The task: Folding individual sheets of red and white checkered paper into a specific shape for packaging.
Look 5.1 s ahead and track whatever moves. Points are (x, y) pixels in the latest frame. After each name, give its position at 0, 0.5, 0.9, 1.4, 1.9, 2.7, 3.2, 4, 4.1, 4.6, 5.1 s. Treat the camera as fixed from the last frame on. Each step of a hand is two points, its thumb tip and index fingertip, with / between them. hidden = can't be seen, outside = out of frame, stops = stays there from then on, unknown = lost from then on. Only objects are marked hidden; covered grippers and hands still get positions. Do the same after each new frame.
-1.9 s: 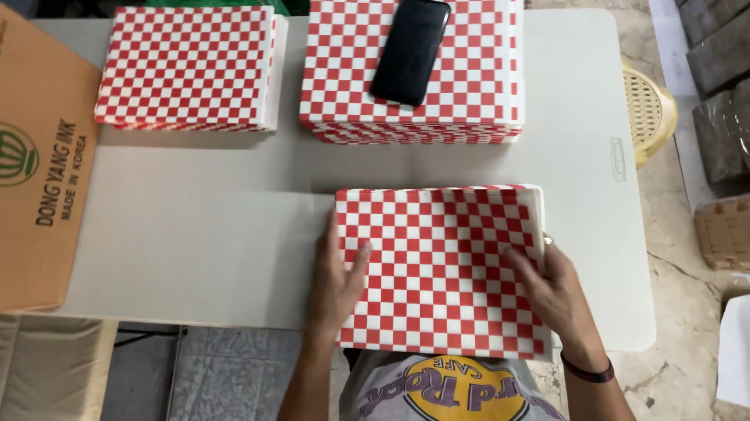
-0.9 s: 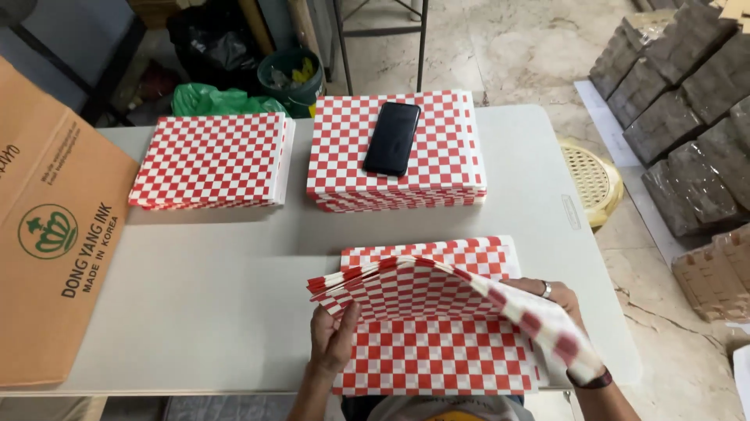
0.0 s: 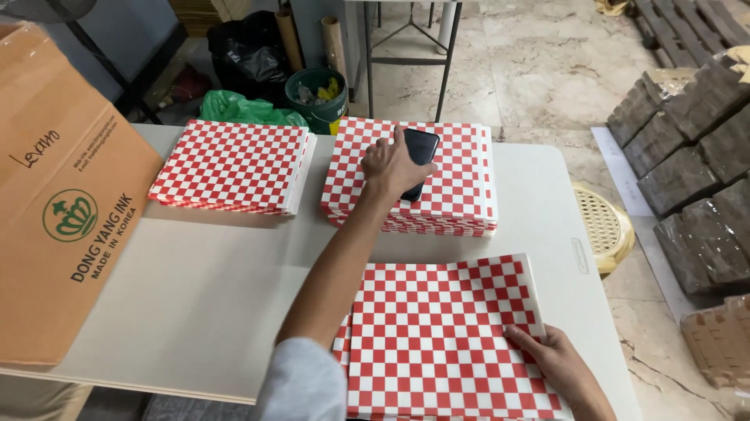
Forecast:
black smartphone: (418, 158) (359, 172) (245, 267) stops
bundle of red and white checkered sheets: (448, 339) (448, 334) (445, 339) (444, 332) (447, 330) (415, 162) (417, 159) (410, 162) (413, 160) (416, 164) (427, 164)
stack of red and white checkered sheets: (341, 345) (341, 345) (341, 345) (341, 345) (341, 345) (341, 345) (341, 345) (341, 345) (341, 345) (341, 345) (428, 346)
left hand: (435, 169)/(394, 126) (377, 186)/(343, 138) (263, 273)/(225, 243) (271, 275)/(223, 244) (352, 327)/(356, 311) (352, 158)/(348, 151) (416, 226)/(416, 191) (413, 218)/(412, 198) (413, 222)/(414, 179) (332, 164)/(340, 156) (359, 336)/(336, 304)
right hand: (505, 326)/(503, 337) (505, 325)/(501, 336) (501, 330)/(502, 342) (503, 329)/(503, 338) (521, 331)/(515, 340) (462, 160)/(468, 165) (460, 119)/(473, 123) (406, 116)/(431, 130) (417, 103)/(428, 112) (500, 159)/(502, 172) (519, 325)/(531, 297)

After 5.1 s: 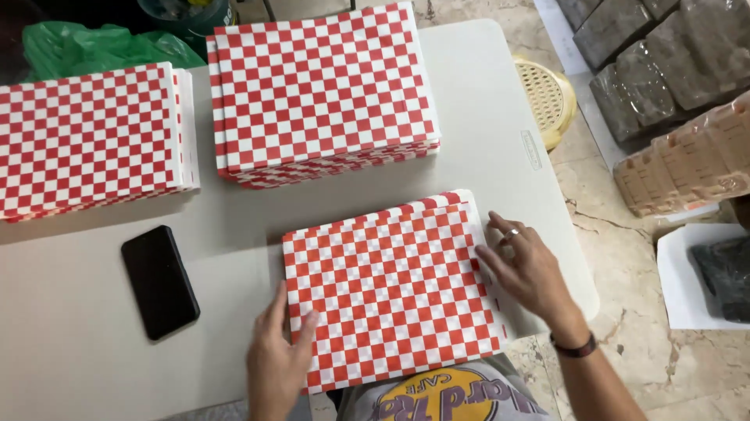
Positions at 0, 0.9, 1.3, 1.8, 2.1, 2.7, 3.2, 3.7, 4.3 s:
black smartphone: (161, 282) (161, 282) (167, 293) (315, 71) (322, 79) (311, 84) stops
left hand: (314, 315)/(280, 284) (210, 262)/(135, 255) (177, 272)/(120, 260) (336, 71)/(296, 23) (348, 69)/(294, 13) (435, 228)/(416, 197) (437, 227)/(426, 214) (434, 230)/(413, 240) (423, 221)/(420, 225)
right hand: (479, 251)/(487, 215) (492, 237)/(503, 201) (500, 228)/(507, 198) (502, 226)/(505, 200) (500, 228)/(498, 208) (472, 233)/(470, 205) (475, 252)/(458, 214) (484, 234)/(458, 206) (505, 228)/(480, 195)

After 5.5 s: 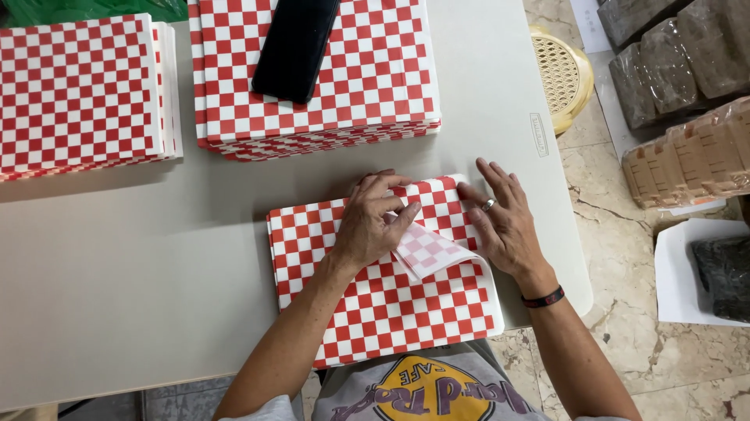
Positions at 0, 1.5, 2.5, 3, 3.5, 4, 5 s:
left hand: (420, 205)/(404, 219) (420, 202)/(400, 223) (408, 197)/(400, 220) (416, 209)/(405, 188) (415, 203)/(399, 222) (417, 202)/(398, 221) (408, 197)/(400, 197)
right hand: (470, 212)/(458, 184) (473, 215)/(449, 197) (484, 208)/(459, 197) (495, 213)/(469, 187) (478, 217)/(452, 197) (478, 213)/(454, 199) (488, 217)/(461, 202)

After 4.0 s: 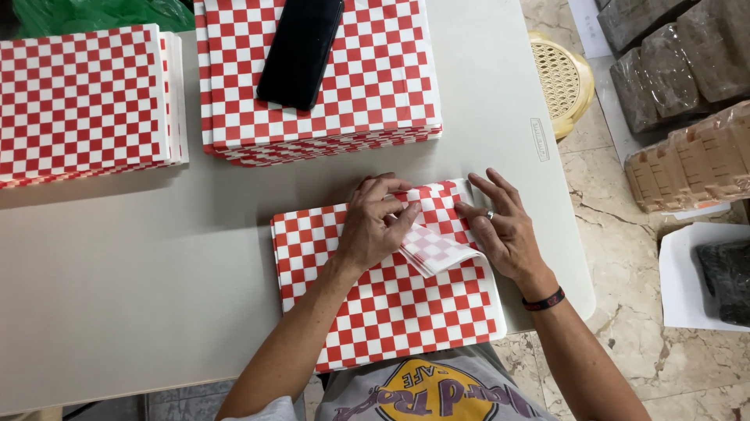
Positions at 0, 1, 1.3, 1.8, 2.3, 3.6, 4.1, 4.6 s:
left hand: (419, 207)/(400, 226) (409, 202)/(402, 203) (416, 205)/(400, 225) (419, 222)/(423, 182) (409, 220)/(397, 231) (420, 226)/(409, 223) (415, 223)/(422, 208) (400, 204)/(401, 236)
right hand: (479, 218)/(455, 205) (489, 221)/(462, 208) (472, 227)/(449, 213) (459, 186)/(449, 182) (458, 192)/(449, 178) (474, 232)/(462, 219) (468, 220)/(462, 227) (489, 253)/(459, 217)

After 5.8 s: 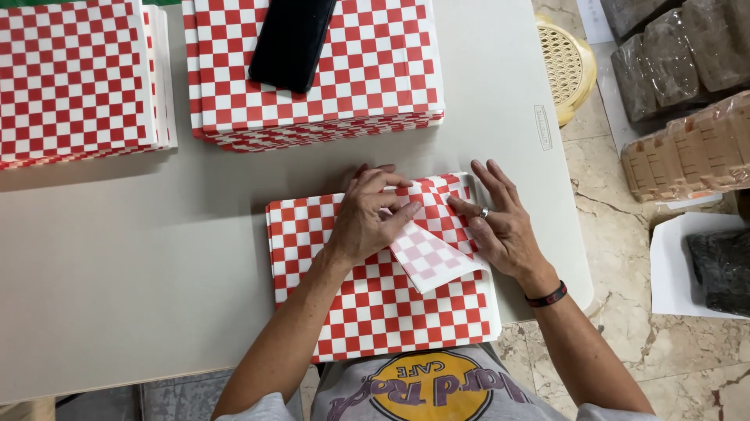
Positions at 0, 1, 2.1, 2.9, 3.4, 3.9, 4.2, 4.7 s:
left hand: (419, 206)/(399, 220) (410, 200)/(400, 202) (415, 200)/(397, 203) (416, 208)/(406, 183) (414, 208)/(408, 209) (392, 194)/(393, 217) (415, 202)/(395, 223) (415, 201)/(405, 200)
right hand: (474, 220)/(452, 198) (494, 214)/(466, 192) (487, 220)/(460, 194) (504, 215)/(478, 186) (488, 226)/(472, 202) (504, 217)/(472, 195) (484, 212)/(459, 194) (497, 214)/(470, 184)

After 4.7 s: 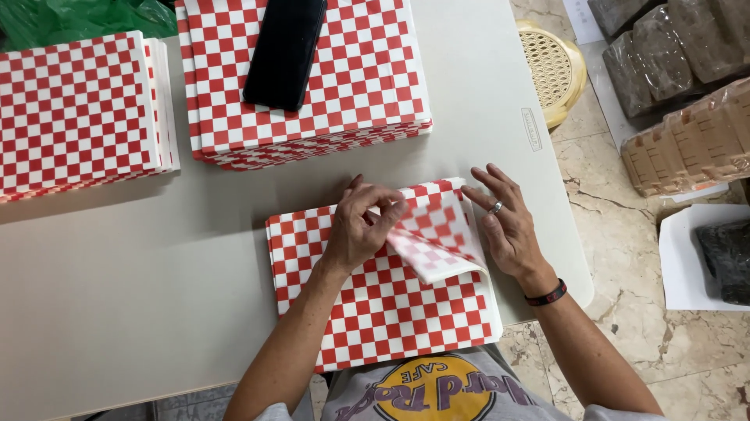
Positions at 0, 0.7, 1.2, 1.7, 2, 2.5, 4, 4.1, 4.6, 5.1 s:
left hand: (409, 208)/(399, 208) (412, 216)/(402, 202) (413, 209)/(393, 229) (403, 202)/(393, 228) (412, 209)/(392, 223) (412, 207)/(390, 228) (412, 205)/(392, 229) (413, 207)/(391, 228) (412, 210)/(399, 204) (412, 208)/(390, 228)
right hand: (489, 216)/(462, 189) (485, 217)/(464, 184) (469, 219)/(448, 202) (478, 213)/(454, 197) (474, 218)/(450, 197) (473, 216)/(451, 199) (474, 215)/(452, 196) (470, 218)/(448, 198) (484, 219)/(454, 197) (472, 219)/(447, 203)

